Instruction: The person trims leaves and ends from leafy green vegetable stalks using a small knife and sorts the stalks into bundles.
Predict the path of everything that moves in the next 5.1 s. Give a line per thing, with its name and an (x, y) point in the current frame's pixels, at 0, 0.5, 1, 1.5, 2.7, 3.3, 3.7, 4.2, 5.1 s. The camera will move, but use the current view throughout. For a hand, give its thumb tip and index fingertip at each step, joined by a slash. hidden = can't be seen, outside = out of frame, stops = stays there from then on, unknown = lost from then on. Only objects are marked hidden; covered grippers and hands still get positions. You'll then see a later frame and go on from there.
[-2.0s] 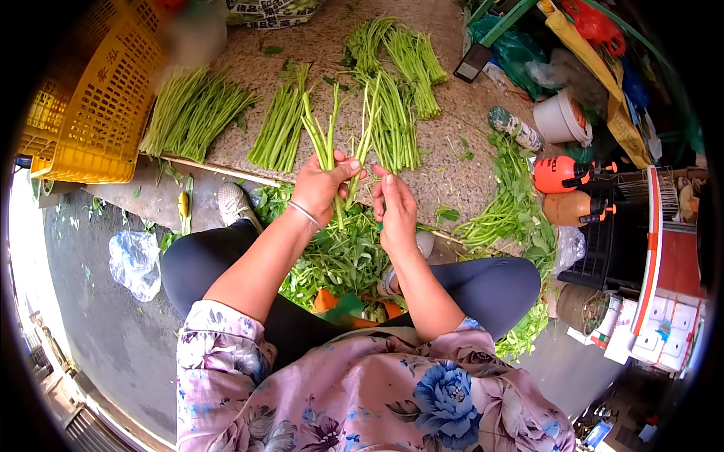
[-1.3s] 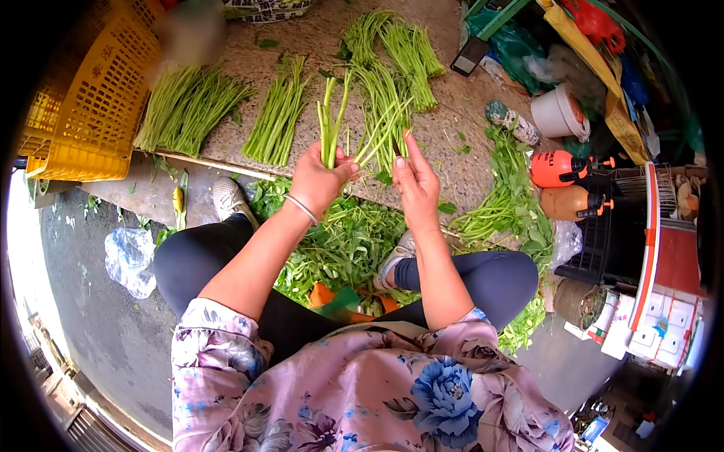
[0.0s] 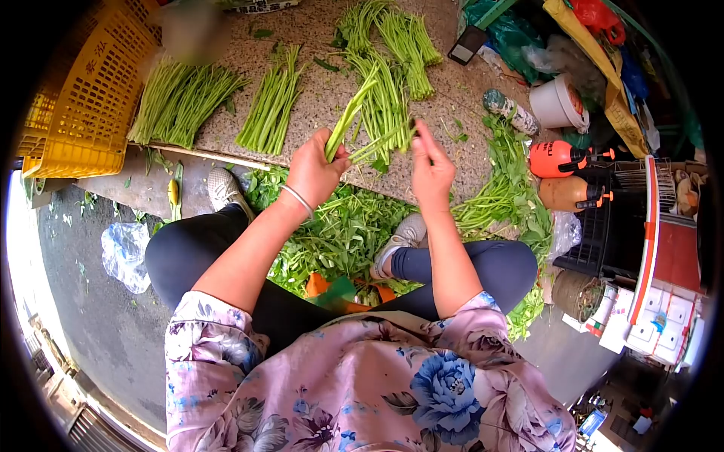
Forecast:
small green-handled knife: (414, 138) (431, 163) (405, 143) (407, 159) (364, 164) (375, 163) (379, 171) (406, 175) (403, 151)
bunch of trimmed green stalks: (344, 133) (339, 153) (347, 142) (327, 146) (324, 128) (326, 123) (331, 129) (340, 152) (335, 161)
left hand: (347, 160)/(336, 152) (357, 169)/(349, 161) (348, 175)/(345, 162) (330, 179)/(327, 166) (345, 141)/(341, 139) (342, 143)/(341, 137) (345, 152)/(342, 145) (353, 171)/(350, 166) (346, 176)/(343, 172)
right hand: (403, 147)/(408, 129) (448, 149)/(433, 131) (399, 154)/(402, 135) (408, 161)/(403, 162) (345, 167)/(349, 168) (383, 139)/(359, 130) (381, 136)/(366, 124) (410, 143)/(399, 127) (406, 152)/(403, 139)

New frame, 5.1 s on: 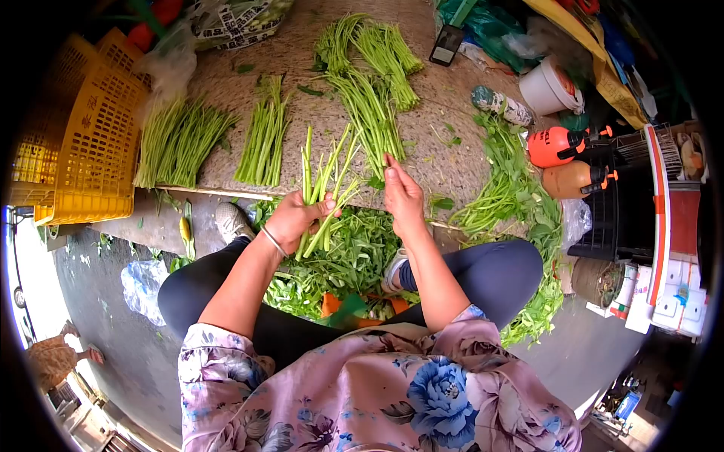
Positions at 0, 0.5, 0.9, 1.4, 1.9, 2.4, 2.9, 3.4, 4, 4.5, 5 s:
small green-handled knife: (387, 169) (363, 147) (365, 140) (366, 181) (365, 184) (353, 193) (365, 194) (375, 183) (388, 169) (429, 177) (427, 179)
bunch of trimmed green stalks: (321, 190) (287, 175) (278, 167) (312, 161) (303, 162) (303, 160) (290, 155) (297, 147) (330, 156) (326, 163) (318, 173)
long branched green stalk: hidden hidden (352, 120) (341, 140) (331, 143) (320, 139) (297, 128) (322, 118) (358, 141) (366, 156) (348, 164)
left hand: (333, 203)/(331, 199) (300, 183)/(299, 182) (294, 170)/(296, 170) (340, 172)/(333, 168) (328, 170)/(324, 166) (328, 169)/(323, 161) (319, 162)/(310, 156) (326, 169)/(315, 160) (331, 187)/(326, 176) (338, 197)/(335, 187) (335, 198)/(330, 189)
right hand: (389, 171)/(387, 157) (365, 155)/(368, 151) (361, 146)/(369, 150) (347, 183)/(351, 185) (341, 183)/(347, 178) (347, 173)/(338, 183) (352, 195)/(353, 200) (366, 222)/(370, 233) (380, 146)/(376, 128) (432, 157)/(419, 149) (424, 181)/(436, 175)

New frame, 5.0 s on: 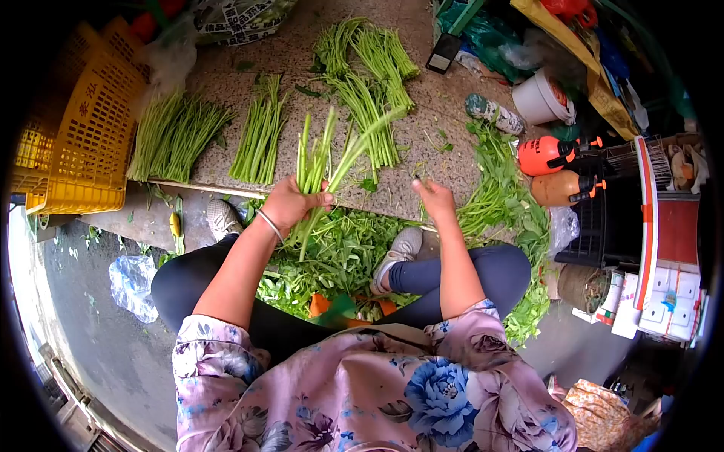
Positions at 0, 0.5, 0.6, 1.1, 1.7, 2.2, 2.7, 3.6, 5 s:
small green-handled knife: (420, 183) (379, 173) (379, 175) (378, 219) (373, 179) (418, 162) (410, 187) (379, 148) (362, 210)
bunch of trimmed green stalks: (316, 172) (276, 154) (277, 155) (297, 154) (319, 166) (331, 181) (325, 178) (279, 171) (297, 157)
thick curved green stalk: hidden (360, 129) (359, 132) (316, 141) (339, 166) (366, 195) (362, 180) hidden hidden
left hand: (331, 197)/(327, 188) (295, 162)/(296, 160) (296, 161)/(297, 159) (317, 159)/(321, 156) (332, 182)/(334, 172) (341, 203)/(343, 191) (338, 203)/(335, 192) (296, 179)/(294, 177) (327, 175)/(320, 167)
right hand: (416, 185)/(428, 180) (371, 180)/(379, 180) (367, 178)/(372, 177) (357, 219)/(364, 219) (370, 152)/(361, 135) (420, 126)/(408, 112) (408, 173)/(403, 162) (372, 153)/(384, 153) (344, 208)/(348, 209)

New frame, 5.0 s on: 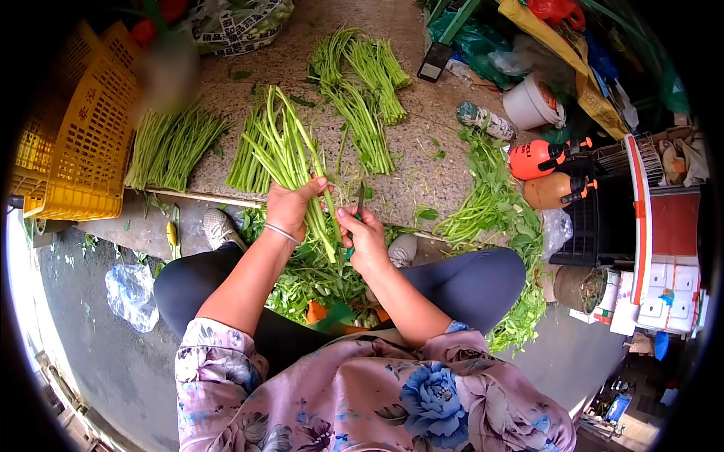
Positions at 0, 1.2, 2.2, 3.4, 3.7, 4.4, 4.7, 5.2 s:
small green-handled knife: (358, 215) (369, 226) (426, 190) (387, 152) (396, 181) (383, 189) (377, 188) (379, 172)
bunch of trimmed green stalks: (294, 164) (311, 184) (318, 185) (278, 175) stops
left hand: (323, 181)/(317, 173) (331, 201)/(324, 189) (330, 219)/(326, 194) (295, 190)/(296, 183) (298, 184)/(302, 183) stops
right hand: (340, 213)/(344, 215) (361, 207)/(358, 193) (430, 163)/(421, 156) (382, 163)/(390, 163) (385, 157)/(388, 163) (378, 175)/(380, 181) (368, 180)/(371, 182) (367, 181)/(375, 183)

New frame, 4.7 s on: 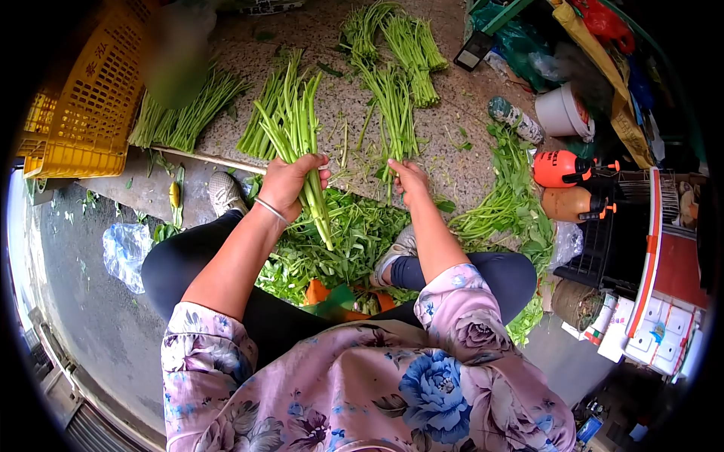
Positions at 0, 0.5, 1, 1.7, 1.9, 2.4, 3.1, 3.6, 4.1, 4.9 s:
small green-handled knife: (399, 172) (403, 155) (422, 163) (419, 175) (395, 191) (392, 187) (457, 162) (453, 151) (440, 162) hidden
bunch of trimmed green stalks: (300, 149) (299, 148) (307, 149) (331, 141) (331, 140) (328, 131) (366, 141) (373, 154) (377, 164) (355, 165)
pair of long green stalks: hidden (396, 122) (425, 103) (389, 105) (354, 114) (339, 115) hidden hidden hidden hidden
left hand: (319, 159)/(322, 159) (319, 159)/(320, 157) (327, 158)/(329, 155) (353, 145)/(358, 144) (358, 139)/(359, 135) (357, 144)/(353, 141) (360, 188)/(353, 148) (351, 195)/(344, 161) (337, 198)/(333, 175) (356, 206)/(347, 172)
right hand: (391, 162)/(394, 165) (389, 163)/(397, 166) (418, 141)/(414, 142) (408, 161)/(398, 157) (381, 180)/(374, 186) (382, 172)/(377, 173) (474, 138)/(453, 118) (454, 159)/(447, 148) (439, 171)/(439, 153) (394, 152)/(396, 158)

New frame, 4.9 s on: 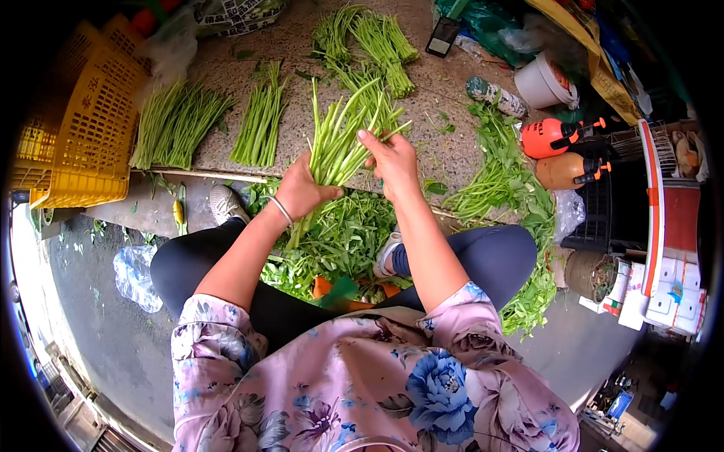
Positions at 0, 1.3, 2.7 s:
small green-handled knife: hidden (390, 149) (361, 141)
bunch of trimmed green stalks: (334, 153) (306, 120) (286, 125)
left hand: (339, 190)/(328, 161) (348, 137)/(345, 127) (330, 121)/(340, 124)
right hand: (365, 133)/(370, 140) (387, 133)/(374, 125) (342, 131)/(343, 130)

